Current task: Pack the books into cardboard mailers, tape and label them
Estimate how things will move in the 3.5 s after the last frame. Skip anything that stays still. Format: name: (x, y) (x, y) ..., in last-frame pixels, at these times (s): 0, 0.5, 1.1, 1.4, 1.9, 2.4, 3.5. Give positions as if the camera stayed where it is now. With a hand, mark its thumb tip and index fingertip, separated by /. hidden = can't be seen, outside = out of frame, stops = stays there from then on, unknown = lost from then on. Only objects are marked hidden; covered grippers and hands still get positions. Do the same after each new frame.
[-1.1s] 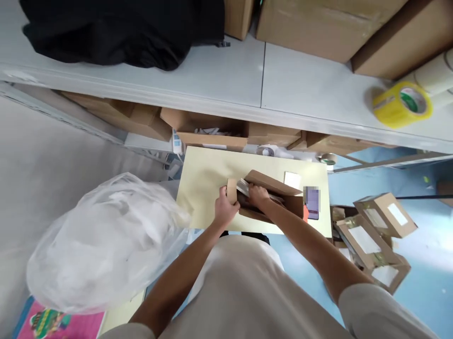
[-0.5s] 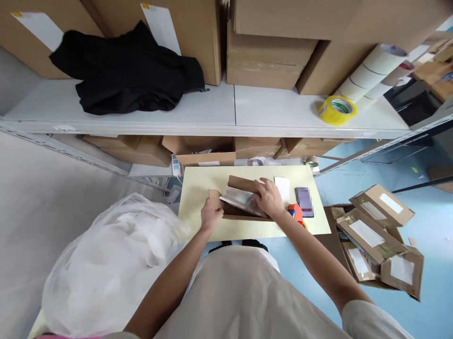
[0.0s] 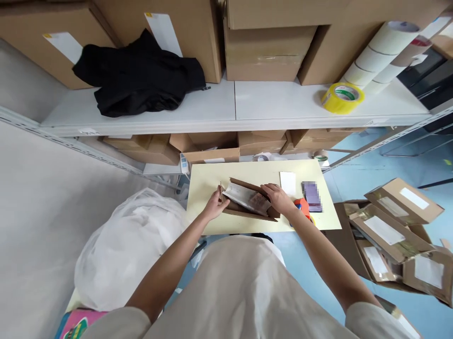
left hand: (227, 201)/(222, 185) (228, 201)/(222, 183) (231, 203)/(229, 184) (231, 196)/(231, 183) (230, 198)/(233, 183) (230, 198)/(233, 184) (232, 218)/(236, 192)
right hand: (271, 195)/(261, 187) (267, 199)/(259, 196) (270, 202)/(258, 200) (271, 204)/(258, 202) (269, 203)/(258, 203) (258, 229)/(256, 197) (253, 217)/(249, 193)

